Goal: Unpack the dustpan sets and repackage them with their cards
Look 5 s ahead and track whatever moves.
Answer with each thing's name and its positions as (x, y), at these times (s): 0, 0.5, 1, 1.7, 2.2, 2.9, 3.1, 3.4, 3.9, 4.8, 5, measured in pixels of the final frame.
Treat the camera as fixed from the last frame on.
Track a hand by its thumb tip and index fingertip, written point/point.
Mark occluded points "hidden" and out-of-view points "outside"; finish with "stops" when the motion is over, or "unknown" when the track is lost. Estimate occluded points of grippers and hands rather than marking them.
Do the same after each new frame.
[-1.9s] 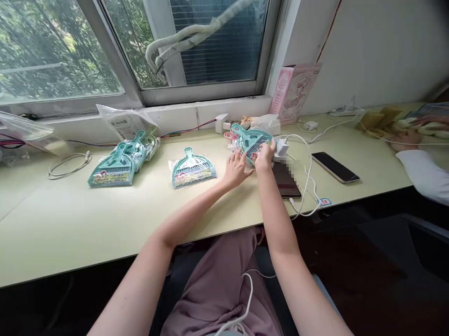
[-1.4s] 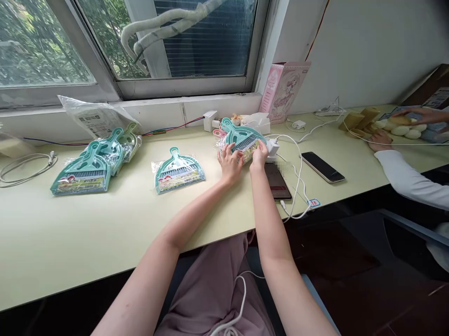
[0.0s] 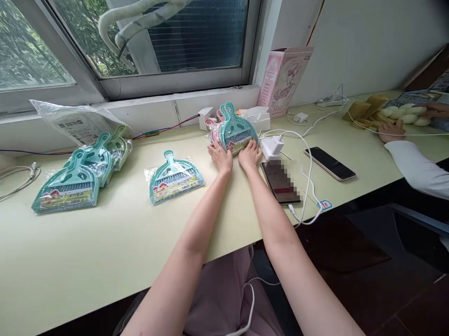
bagged teal dustpan set: (236, 130) (236, 130) (233, 129) (238, 145) stops
teal dustpan with brush: (174, 178) (174, 178) (174, 178) (174, 178) (177, 177) (170, 169) (173, 164) (183, 164) (185, 168) (201, 148) (197, 153)
clear plastic bag: (173, 180) (173, 180) (173, 180) (173, 180) (177, 179) (172, 171) (174, 165) (183, 167) (187, 170) (203, 145) (198, 151)
colorful printed card: (175, 188) (175, 188) (175, 188) (175, 188) (178, 187) (177, 177) (181, 172) (188, 173) (187, 171) hidden hidden
left hand: (227, 149)/(219, 141) (231, 149)/(220, 143) (234, 150)/(225, 144) (202, 155)/(194, 147) unknown
right hand: (244, 149)/(250, 139) (240, 148)/(248, 137) (236, 139)/(244, 131) (213, 156)/(212, 142) (194, 180)/(193, 180) (197, 178)/(196, 178) (199, 176)/(195, 169) (200, 176)/(192, 170) (198, 173)/(194, 166) (223, 147)/(215, 149) (214, 152)/(211, 154)

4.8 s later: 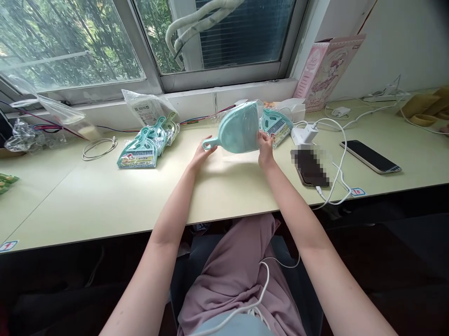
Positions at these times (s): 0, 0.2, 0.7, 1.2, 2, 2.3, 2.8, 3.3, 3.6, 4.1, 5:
teal dustpan with brush: (237, 130) (234, 133) (234, 142) (236, 140) (233, 149) (233, 149) (237, 151) (245, 140) (244, 138) (236, 142) (222, 147)
clear plastic bag: (239, 128) (235, 131) (234, 139) (236, 137) (231, 147) (231, 147) (232, 150) (238, 139) (233, 138) (146, 122) (194, 140)
right hand: (257, 130)/(249, 133) (248, 133)/(244, 136) (242, 142)/(245, 143) (247, 141)/(251, 142) (239, 144)/(245, 146) (241, 145)/(243, 140) (240, 142)/(245, 144) (256, 129)/(254, 134) (258, 129)/(256, 131) unknown

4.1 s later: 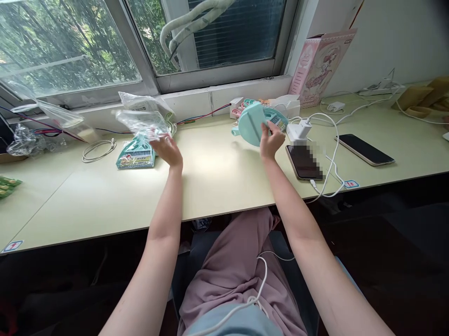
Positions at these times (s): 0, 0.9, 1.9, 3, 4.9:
teal dustpan with brush: (232, 139) (218, 145) (237, 138) (237, 154) (228, 149)
clear plastic bag: (142, 123) (188, 140) stops
left hand: (174, 138)/(170, 134) (206, 146)/(208, 144) (228, 151)/(224, 144) (226, 139)/(230, 136) (212, 138)/(214, 139)

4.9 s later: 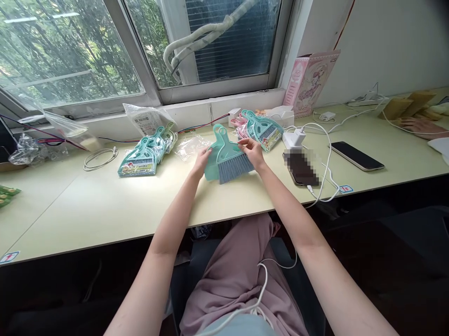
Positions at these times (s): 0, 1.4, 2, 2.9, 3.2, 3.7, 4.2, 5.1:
teal dustpan with brush: (227, 157) (232, 157) (221, 151) (213, 152) (211, 153) (216, 152) (223, 153) (223, 154)
left hand: (213, 146)/(214, 147) (226, 152)/(226, 153) (211, 145)/(210, 148) (209, 154)/(205, 148) (208, 154)/(203, 147) (214, 153)/(210, 147) (225, 165)/(222, 149) (224, 157)/(221, 152)
right hand: (237, 143)/(238, 144) (235, 147)/(238, 146) (241, 144)/(240, 147) (238, 160)/(240, 157) (236, 157)/(237, 153) (232, 156)/(239, 138) unknown

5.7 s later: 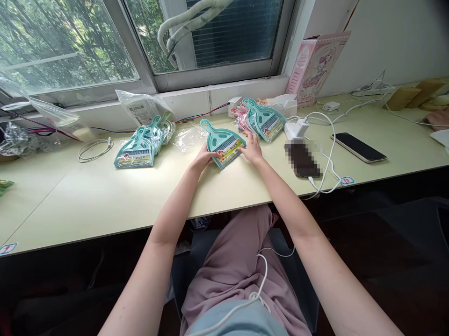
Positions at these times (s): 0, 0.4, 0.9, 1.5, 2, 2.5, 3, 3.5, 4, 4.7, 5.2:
left hand: (221, 156)/(219, 142) (220, 153)/(215, 137) (222, 152)/(218, 136) (221, 152)/(218, 136) (222, 153)/(217, 136) (223, 153)/(220, 138) (223, 154)/(221, 136) (224, 154)/(222, 137) (224, 153)/(221, 137) (225, 154)/(221, 137) (211, 136)/(211, 136)
right hand: (237, 149)/(241, 134) (240, 139)/(246, 132) (235, 145)/(237, 142) (234, 146)/(236, 143) (233, 146)/(235, 142) (235, 146)/(236, 141) (235, 146)/(237, 141) (235, 145)/(238, 141) (234, 144)/(237, 140) (235, 145)/(239, 140) (237, 145)/(241, 140)

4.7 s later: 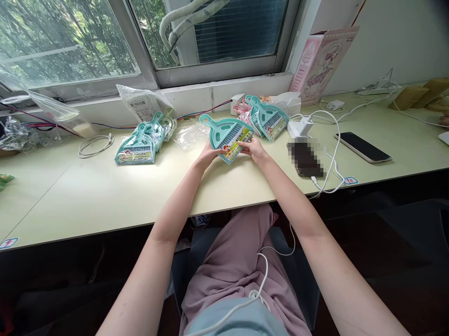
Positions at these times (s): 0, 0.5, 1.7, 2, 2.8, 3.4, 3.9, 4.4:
teal dustpan with brush: (228, 137) (230, 139) (239, 136) (240, 136) (239, 136) (239, 137) (235, 140) (229, 146)
clear plastic bag: (192, 135) (192, 135) (198, 141) (202, 146) (205, 147) (200, 146) (193, 144) (188, 144)
colorful printed card: (236, 145) (238, 144) (244, 140) (245, 139) (245, 140) (245, 140) (242, 142) (238, 147)
left hand: (227, 151)/(223, 135) (213, 134)/(213, 133) (205, 145)/(208, 140) (213, 143)/(209, 137) (212, 147)/(215, 140) (208, 151)/(213, 148) (198, 149)/(201, 147) (195, 150)/(197, 148)
right hand: (237, 143)/(241, 138) (239, 143)/(244, 138) (247, 140)/(251, 136) (248, 140)/(252, 136) (246, 140)/(251, 136) (247, 141)/(252, 136) (244, 143)/(248, 138) (239, 147)/(243, 140)

